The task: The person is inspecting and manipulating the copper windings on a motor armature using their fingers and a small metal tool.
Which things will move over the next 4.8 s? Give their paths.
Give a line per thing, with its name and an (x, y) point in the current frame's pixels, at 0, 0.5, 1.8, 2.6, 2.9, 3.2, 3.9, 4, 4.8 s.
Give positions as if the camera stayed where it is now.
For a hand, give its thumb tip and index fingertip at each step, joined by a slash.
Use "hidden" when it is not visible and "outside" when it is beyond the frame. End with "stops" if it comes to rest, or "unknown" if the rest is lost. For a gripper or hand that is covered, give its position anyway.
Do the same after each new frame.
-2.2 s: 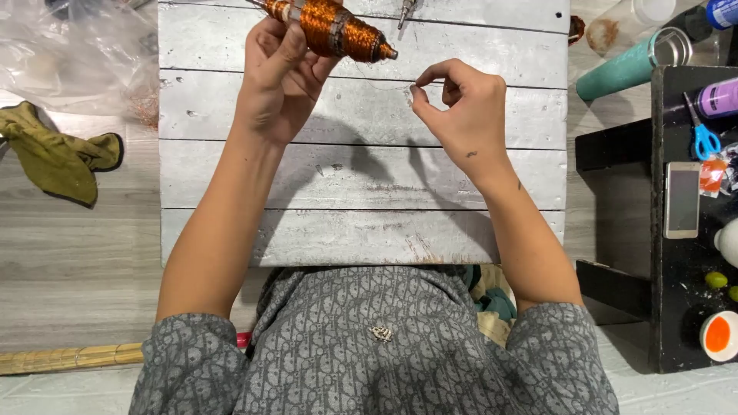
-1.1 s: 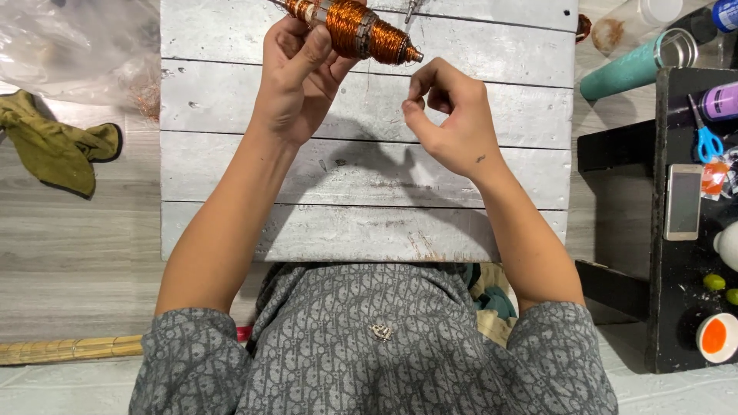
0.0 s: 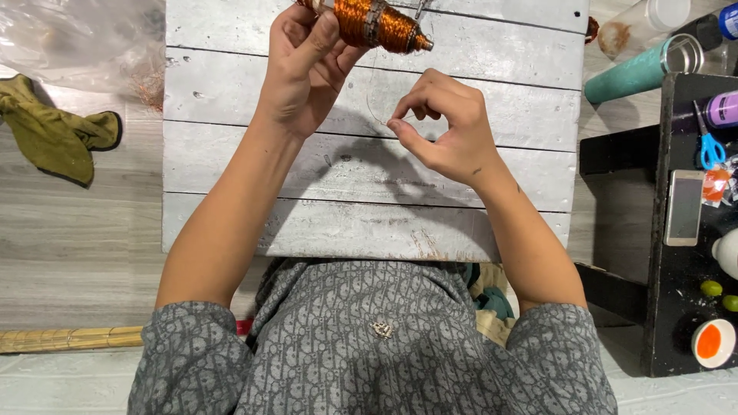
copper-wound motor armature: (367, 21) (368, 25) (378, 32) (364, 23) (365, 21) (362, 22) (356, 31) (352, 31) (365, 42)
left hand: (336, 20)/(340, 12) (339, 20)/(337, 16) (348, 30)/(351, 17) (322, 8)/(309, 8) (315, 6)/outside (317, 9)/(301, 1) (323, 23)/(316, 11) (319, 23)/(320, 10) (332, 32)/(345, 28)
right hand: (392, 118)/(398, 120) (388, 113)/(392, 113) (381, 114)/(377, 116) (382, 119)/(384, 125) (382, 119)/(383, 123) (380, 122)/(386, 123) (382, 118)/(394, 121) (387, 115)/(397, 116) (389, 121)/(403, 123)

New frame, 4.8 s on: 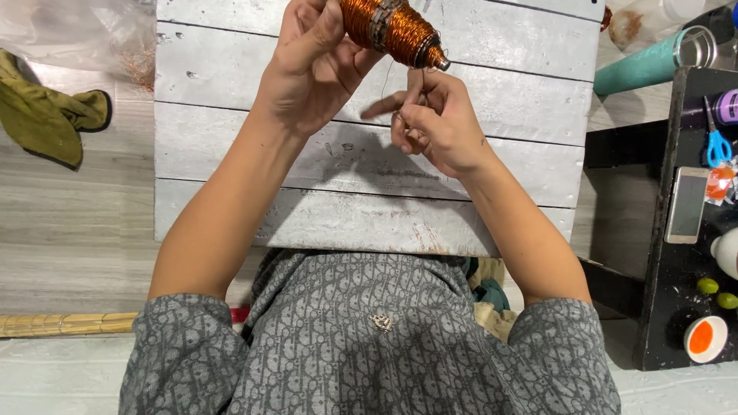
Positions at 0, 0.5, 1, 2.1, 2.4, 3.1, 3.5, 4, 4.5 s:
copper-wound motor armature: (378, 22) (378, 21) (348, 4) (347, 3) (353, 7) (362, 13) (353, 4) outside outside
thin copper wire strand: (385, 81) (386, 81) (392, 64) (380, 68) (376, 75) (384, 76) (380, 72) (382, 55) (381, 55)
left hand: (343, 9)/(356, 5) (345, 10)/(357, 5) outside outside outside (326, 0)/outside outside outside outside
right hand: (397, 109)/(413, 112) (386, 107)/(391, 114) (406, 85)/(419, 94) (399, 99)/(412, 105) (400, 99)/(398, 102) (406, 83)/(400, 84) (424, 101)/(409, 90) (406, 77)/(405, 82) (410, 103)/(410, 104)

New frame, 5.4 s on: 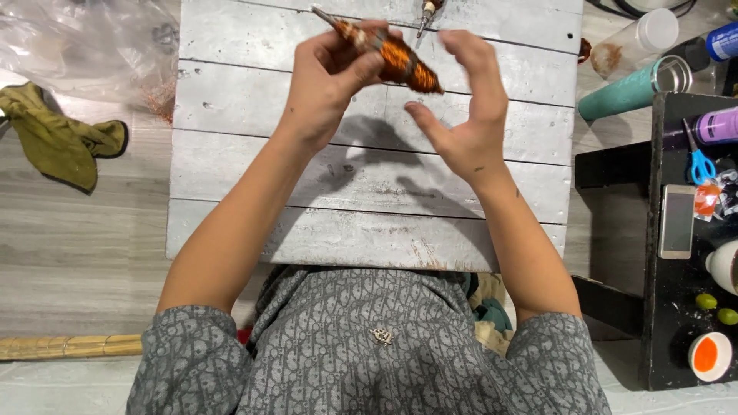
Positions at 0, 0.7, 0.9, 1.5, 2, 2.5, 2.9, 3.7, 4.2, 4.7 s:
copper-wound motor armature: (387, 55) (410, 69) (407, 47) (305, 81) (304, 86) (310, 80) stops
thin copper wire strand: hidden (398, 89) (399, 111) (369, 150) (379, 161) (378, 159) (393, 152) (384, 117) (385, 126) (376, 121)
left hand: (384, 58)/(387, 28) (406, 96)/(409, 89) (398, 119)/(405, 115) (378, 155)/(388, 157) (389, 169)/(398, 156) (391, 164)/(398, 151) (366, 175)/(371, 176) (367, 130)/(368, 114) (380, 123)/(370, 123) (362, 117)/(362, 115)
right hand: (408, 98)/(443, 37) (410, 88)/(422, 47) (405, 72)/(416, 26) (313, 92)/(295, 65) (318, 102)/(294, 60) (389, 166)/(392, 142) (407, 149)/(405, 143) (402, 118)/(395, 118) (394, 126)/(391, 123) (395, 120)/(394, 122)

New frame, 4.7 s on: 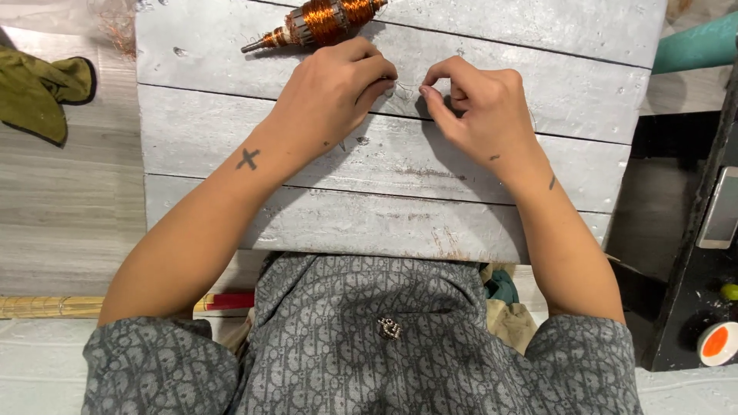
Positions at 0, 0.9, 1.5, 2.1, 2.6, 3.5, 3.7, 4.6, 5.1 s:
thin copper wire strand: (407, 88) (400, 81) (398, 82) (398, 81) (395, 83) (395, 73) (396, 66) (389, 82) (391, 97)
left hand: (390, 82)/(390, 79) (386, 79)/(384, 78) (380, 76)/(388, 79) (384, 75)/(387, 78) (385, 78)/(387, 79) (382, 79)/(373, 101) (380, 80)/(379, 95) (383, 70)/(385, 86) (386, 78)/(387, 95)
right hand: (432, 87)/(432, 91) (417, 80)/(413, 85) (411, 76)/(406, 79) (415, 72)/(410, 72) (411, 66)/(402, 76) (401, 78)/(396, 93) (405, 77)/(399, 97) (395, 84)/(400, 99) (373, 123)/(400, 114)

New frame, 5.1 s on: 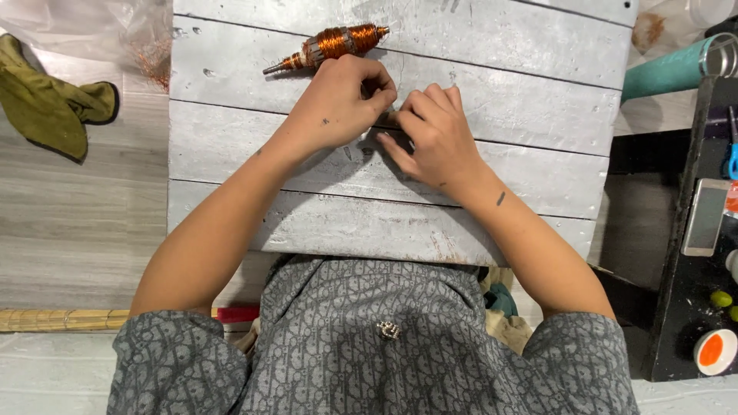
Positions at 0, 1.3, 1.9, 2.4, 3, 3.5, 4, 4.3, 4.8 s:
thin copper wire strand: (392, 110) (394, 113) (396, 119) (413, 139) (430, 103) (420, 101) (413, 105) (409, 109) (401, 113)
left hand: (388, 93)/(389, 108) (393, 95)/(402, 108) (395, 104)/(397, 106) (388, 97)/(388, 108) (402, 94)/(400, 102) (410, 95)/(412, 99) (408, 98)/(409, 104) (405, 108)/(405, 112) (404, 110)/(402, 114)
right hand: (376, 133)/(400, 125) (393, 126)/(387, 124) (419, 150)/(399, 141) (430, 175)/(442, 174) (473, 100)/(452, 93) (432, 107)/(428, 106) (420, 108)/(417, 108) (417, 104)/(412, 104) (408, 112)/(404, 109)

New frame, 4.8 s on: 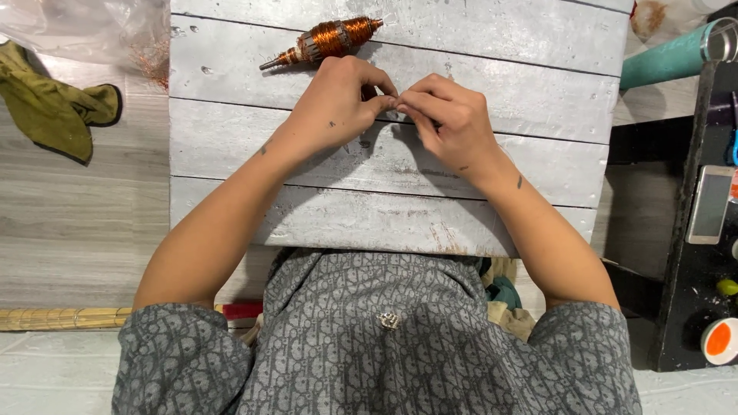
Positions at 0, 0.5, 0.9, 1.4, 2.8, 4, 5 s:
thin copper wire strand: (395, 104) (412, 116) (430, 116) (448, 115) (437, 118) (492, 133) (437, 131)
left hand: (399, 101)/(397, 105) (392, 101)/(393, 107) (421, 119)/(418, 110) (420, 111)/(416, 121) (426, 113)/(423, 117) (418, 108)/(412, 123) (415, 107)/(413, 124)
right hand: (403, 102)/(398, 99) (436, 126)/(440, 128) (439, 115)/(447, 120) (476, 123)/(493, 137) (442, 130)/(454, 80) (564, 163)/(568, 172) (457, 149)/(456, 154)

